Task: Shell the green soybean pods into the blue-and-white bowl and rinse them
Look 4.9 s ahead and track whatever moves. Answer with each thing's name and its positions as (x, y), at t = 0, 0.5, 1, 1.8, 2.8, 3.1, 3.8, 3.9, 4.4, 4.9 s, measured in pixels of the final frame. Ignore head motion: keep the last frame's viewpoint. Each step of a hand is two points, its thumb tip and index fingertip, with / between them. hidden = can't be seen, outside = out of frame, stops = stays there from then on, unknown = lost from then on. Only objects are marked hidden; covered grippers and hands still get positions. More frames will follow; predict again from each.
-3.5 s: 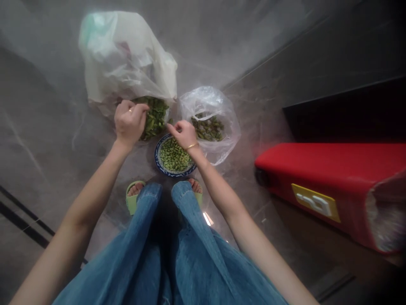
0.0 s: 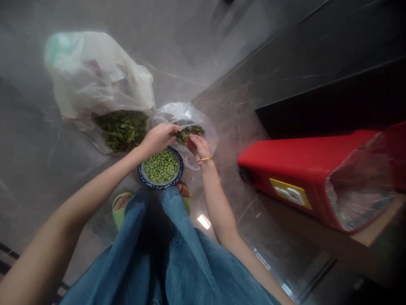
green soybean pod: (189, 138) (174, 160) (171, 164) (167, 161) (161, 157) hidden hidden hidden hidden hidden
left hand: (175, 137)/(178, 132) (168, 165)/(173, 155) (169, 167)/(171, 158) (169, 165)/(169, 156) (159, 155)/(159, 149) (121, 137)/(117, 124) (159, 153)/(165, 150) (165, 150)/(176, 148) (175, 131)/(178, 128) (169, 139)/(177, 138)
right hand: (189, 135)/(189, 137) (173, 159)/(175, 163) (172, 162)/(172, 166) (169, 161)/(168, 162) (164, 155)/(162, 154) unknown

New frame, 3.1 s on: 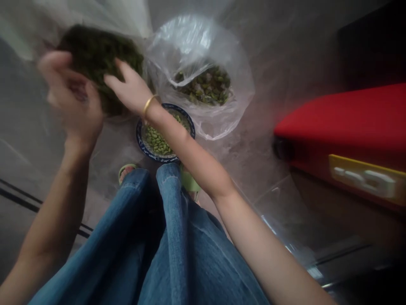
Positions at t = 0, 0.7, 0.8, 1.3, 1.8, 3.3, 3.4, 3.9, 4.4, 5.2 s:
small clear plastic bag of pods: (201, 76) (201, 76) (201, 76) (206, 68) (199, 67) (201, 72) (201, 72) (201, 72) (201, 72) (206, 62)
green soybean pod: hidden hidden hidden hidden (201, 91) (173, 120) (176, 122) (165, 127) (147, 108) hidden
left hand: (100, 90)/(84, 62) (158, 114)/(168, 110) (167, 109)/(184, 106) (182, 77)/(187, 73) (172, 91)/(185, 89) unknown

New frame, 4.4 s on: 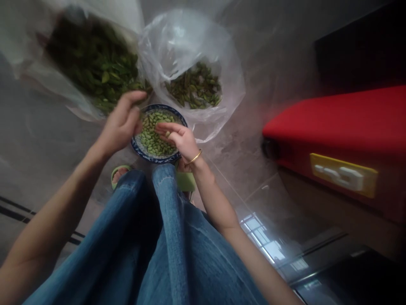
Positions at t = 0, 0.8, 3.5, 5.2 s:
large white plastic bag of husks: (82, 49) (82, 49) outside outside
small clear plastic bag of pods: (192, 74) (197, 66) outside outside
left hand: (141, 104)/(141, 94) (166, 56)/(179, 56) unknown
right hand: (165, 136)/(154, 128) (190, 96)/(185, 84) (94, 82)/(93, 75) (181, 130)/(181, 132)

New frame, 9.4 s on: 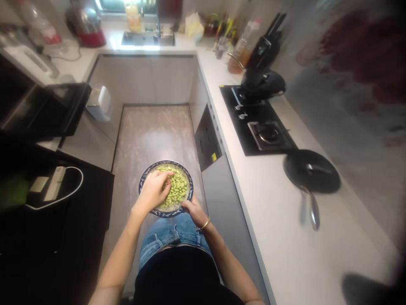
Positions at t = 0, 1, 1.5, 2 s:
blue-and-white bowl of soybeans: hidden (172, 58) (166, 34) (164, 49)
left hand: (169, 183)/(174, 174) (174, 55)/(177, 51) (151, 18)/(150, 19) (166, 24)/(167, 24)

